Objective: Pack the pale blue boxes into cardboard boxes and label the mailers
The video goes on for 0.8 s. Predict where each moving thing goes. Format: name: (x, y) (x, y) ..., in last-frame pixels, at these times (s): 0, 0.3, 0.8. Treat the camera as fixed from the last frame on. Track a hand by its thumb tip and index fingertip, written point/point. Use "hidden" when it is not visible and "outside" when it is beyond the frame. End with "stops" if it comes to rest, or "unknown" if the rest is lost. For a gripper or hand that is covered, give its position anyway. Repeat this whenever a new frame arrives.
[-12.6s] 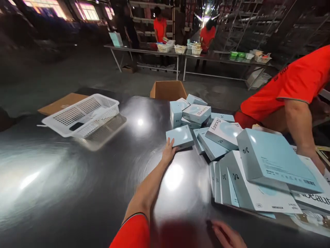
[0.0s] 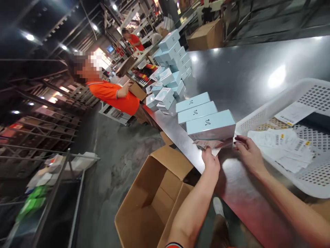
white paper label: (207, 145) (209, 171) (201, 224)
left hand: (209, 146)/(207, 145) (210, 173)/(205, 174) (201, 226)/(194, 221)
right hand: (237, 136)/(237, 132) (230, 169)/(228, 165) (233, 191)/(227, 186)

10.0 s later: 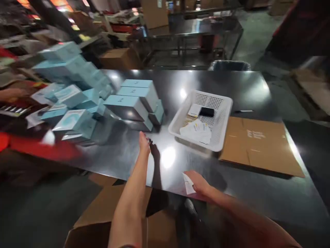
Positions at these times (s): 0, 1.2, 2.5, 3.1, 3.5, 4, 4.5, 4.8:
white paper label: (189, 183) outside (261, 149) stops
black and white pen: (244, 111) (244, 111) hidden (259, 143) (262, 141) (261, 140) stops
left hand: (143, 134)/(147, 133) (329, 152)/outside (264, 155)/(258, 155) (265, 147)/(256, 157) stops
right hand: (190, 184)/(184, 177) outside unknown

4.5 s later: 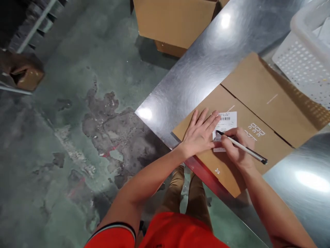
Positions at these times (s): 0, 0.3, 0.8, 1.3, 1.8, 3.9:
white paper label: (225, 131) (225, 131) (225, 131) (225, 131) (226, 137) outside
black and white pen: (241, 147) (241, 147) (246, 149) (250, 148) (292, 167) hidden
left hand: (221, 141)/(221, 117) (220, 140)/(221, 117) (221, 142)/(222, 117) (222, 143)/(222, 117) (223, 147)/(224, 127) outside
right hand: (223, 135)/(225, 137) (224, 135)/(225, 136) (226, 135)/(226, 137) (229, 133)/(231, 135) (314, 169)/(313, 156) outside

